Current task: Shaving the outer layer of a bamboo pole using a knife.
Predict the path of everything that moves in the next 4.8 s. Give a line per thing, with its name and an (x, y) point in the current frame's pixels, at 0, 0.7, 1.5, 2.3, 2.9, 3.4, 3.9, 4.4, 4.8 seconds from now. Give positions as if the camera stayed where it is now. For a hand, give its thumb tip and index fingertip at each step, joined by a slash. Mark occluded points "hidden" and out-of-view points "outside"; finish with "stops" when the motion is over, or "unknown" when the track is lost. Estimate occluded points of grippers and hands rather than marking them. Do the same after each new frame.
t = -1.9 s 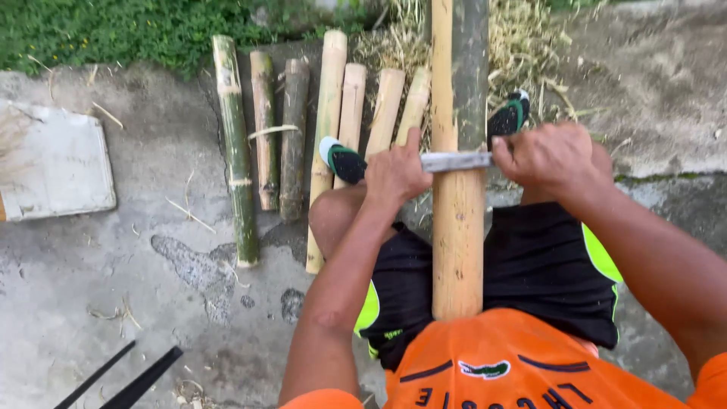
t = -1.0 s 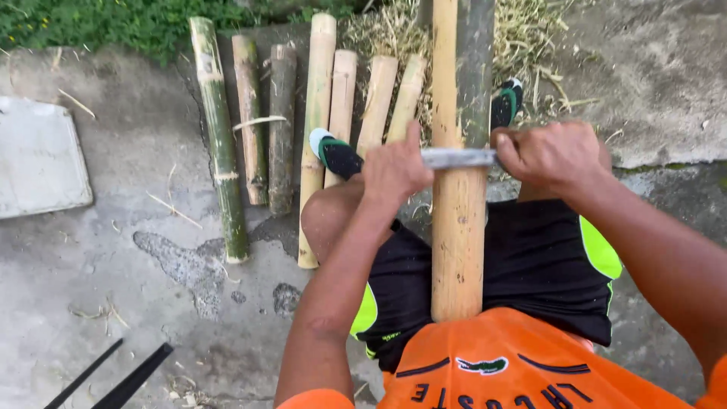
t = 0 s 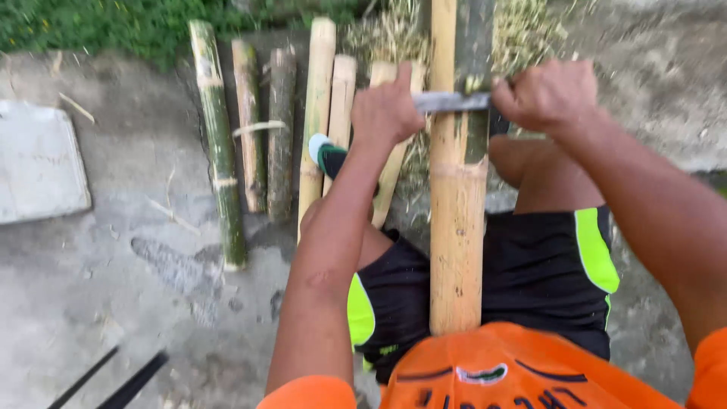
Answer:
long steel knife: (460, 101) (474, 132) (459, 22) outside (458, 116) (460, 63) (467, 7) (469, 38) outside
left hand: (411, 104)/(401, 72) (424, 127)/(411, 93) (419, 21)/(393, 10) outside (413, 124)/(401, 111) (410, 69)/(399, 49) (413, 15)/outside (423, 44)/(405, 32) outside
right hand: (499, 80)/(531, 111) (509, 116)/(535, 134) outside/(538, 27) outside (497, 94)/(535, 123) (500, 35)/(538, 68) outside/(544, 14) (514, 6)/(555, 37) outside

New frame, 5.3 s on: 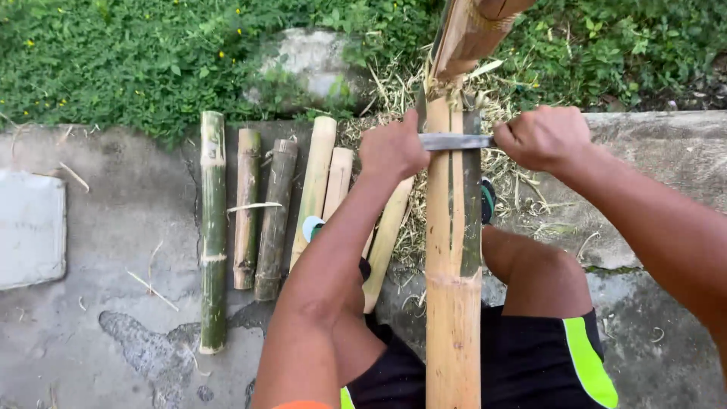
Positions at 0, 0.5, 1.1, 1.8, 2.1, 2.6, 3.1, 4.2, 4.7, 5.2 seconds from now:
long steel knife: (465, 141) (462, 125) (457, 255) (460, 238) (463, 262) (461, 238) (449, 126) (457, 263) (451, 186) (459, 164)
left hand: (419, 141)/(408, 119) (411, 128)/(408, 110) (421, 254)/(405, 241) (424, 241)/(407, 222) (420, 255)/(409, 242) (417, 239)/(410, 220) (401, 132)/(399, 119) (416, 253)/(407, 244) (410, 191)/(403, 181) (419, 176)/(411, 178)
right hand: (500, 119)/(532, 144) (499, 107)/(527, 128) (492, 249)/(533, 276) (491, 221)/(532, 241) (491, 235)/(537, 263) (496, 224)/(537, 254) (479, 108)/(524, 133) (484, 242)/(528, 269) (480, 168)/(519, 189) (490, 142)/(529, 166)

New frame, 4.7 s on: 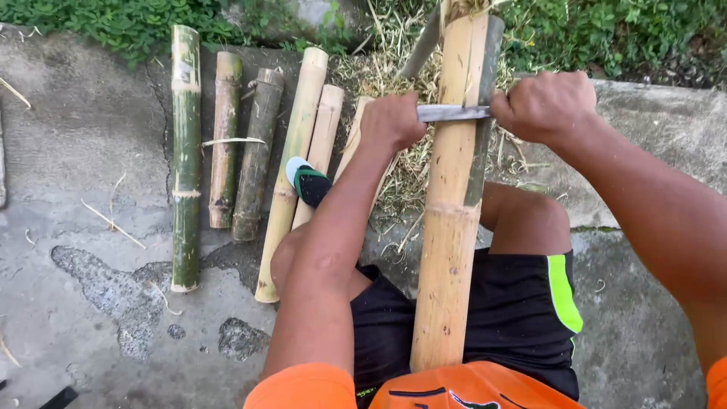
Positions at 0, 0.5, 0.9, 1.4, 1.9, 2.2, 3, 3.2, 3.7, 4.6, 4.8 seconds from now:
long steel knife: (461, 112) (472, 90) (474, 156) (467, 156) (468, 130) (468, 41) (476, 28) (468, 25) (456, 72) (484, 219) (465, 219)
left hand: (416, 117)/(410, 107) (428, 102)/(418, 105) (438, 154)/(424, 151) (420, 159)/(415, 157) (431, 129)/(415, 131) (420, 52)/(415, 54) (424, 49)/(417, 48) (418, 41)/(420, 38) (439, 143)/(441, 67) (452, 257)/(479, 195) (419, 206)/(443, 156)
right hand: (497, 92)/(529, 119) (510, 65)/(542, 95) (509, 131)/(549, 162) (500, 135)/(543, 165) (503, 106)/(536, 136) (506, 15)/(545, 50) (507, 20)/(543, 55) (501, 9)/(541, 45) (501, 59)/(534, 100) (501, 224)/(511, 234) (494, 220)/(505, 235)

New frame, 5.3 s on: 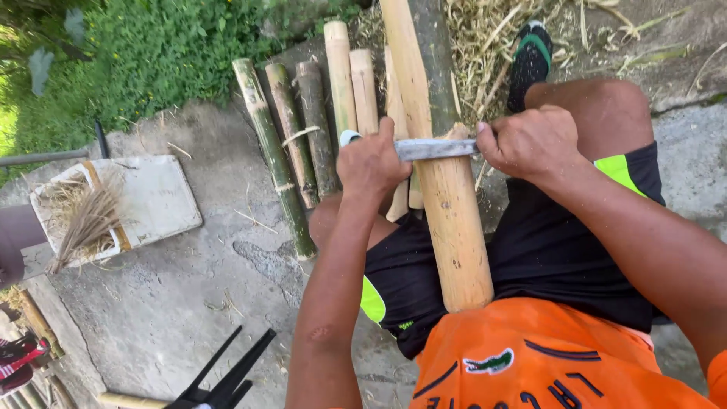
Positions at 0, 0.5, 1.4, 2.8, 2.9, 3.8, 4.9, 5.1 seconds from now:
long steel knife: (444, 148) (448, 150) (442, 148) (443, 148) (442, 146) (439, 139) (422, 72) (435, 111)
left hand: (402, 150)/(385, 137) (402, 155)/(390, 135) (396, 154)/(381, 128) (402, 156)/(383, 136) (402, 147)/(381, 131) (397, 150)/(378, 124) (377, 85)/(360, 78) (389, 122)/(369, 111)
right hand: (481, 124)/(503, 141) (487, 126)/(512, 143) (480, 124)/(501, 141) (479, 123)/(506, 139) (480, 124)/(506, 143) (476, 115)/(505, 127) (463, 36)/(497, 57) (469, 81)/(499, 101)

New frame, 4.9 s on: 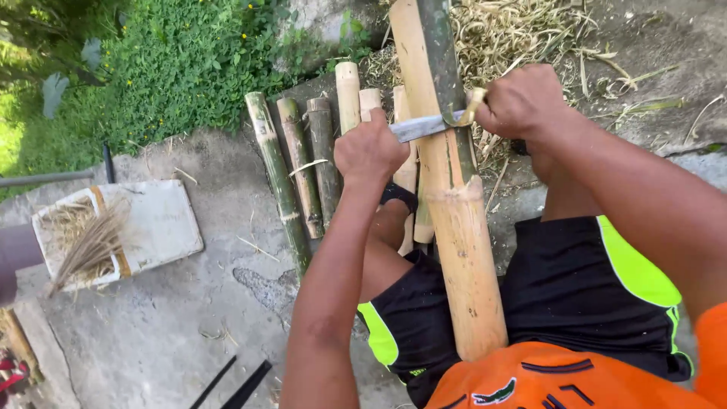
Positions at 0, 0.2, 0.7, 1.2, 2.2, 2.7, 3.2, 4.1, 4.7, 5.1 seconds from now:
long steel knife: (437, 123) (449, 159) (426, 49) (425, 36) (456, 199) (449, 194) (451, 190) (459, 196) (456, 172) (432, 60)
left hand: (395, 133)/(379, 125) (406, 168)/(387, 156) (382, 62)/(365, 58) (374, 45)/(364, 48) (419, 205)/(403, 200) (412, 203)/(396, 194) (407, 198)/(396, 188) (412, 194)/(400, 184) (415, 182)/(398, 175) (385, 76)/(372, 74)
right hand: (476, 92)/(508, 112) (481, 133)/(509, 151) (464, 17)/(493, 45) (464, 3)/(496, 27) (488, 177)/(515, 186) (481, 172)/(513, 185) (482, 169)/(508, 176) (483, 162)/(516, 165) (482, 142)/(511, 156) (466, 29)/(498, 46)

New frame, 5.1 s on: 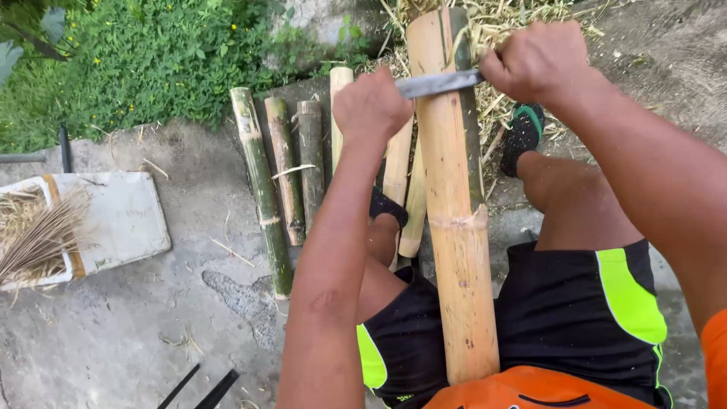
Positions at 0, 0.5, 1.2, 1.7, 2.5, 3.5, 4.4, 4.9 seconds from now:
long steel knife: (448, 82) (441, 88) (445, 52) (460, 121) (466, 152) (444, 77) (465, 137) (484, 193)
left hand: (398, 93)/(384, 88) (398, 98)/(380, 100) (401, 61)/(380, 73) (413, 123)/(396, 114) (422, 163)/(406, 155) (405, 90)/(394, 94) (482, 267)/(406, 215) (474, 276)/(464, 241)
right hand: (486, 54)/(514, 74) (481, 55)/(514, 76) (486, 18)/(518, 42) (499, 85)/(525, 110) (503, 126)/(529, 139) (482, 45)/(532, 66) (507, 143)/(532, 162) (537, 221)/(549, 220)

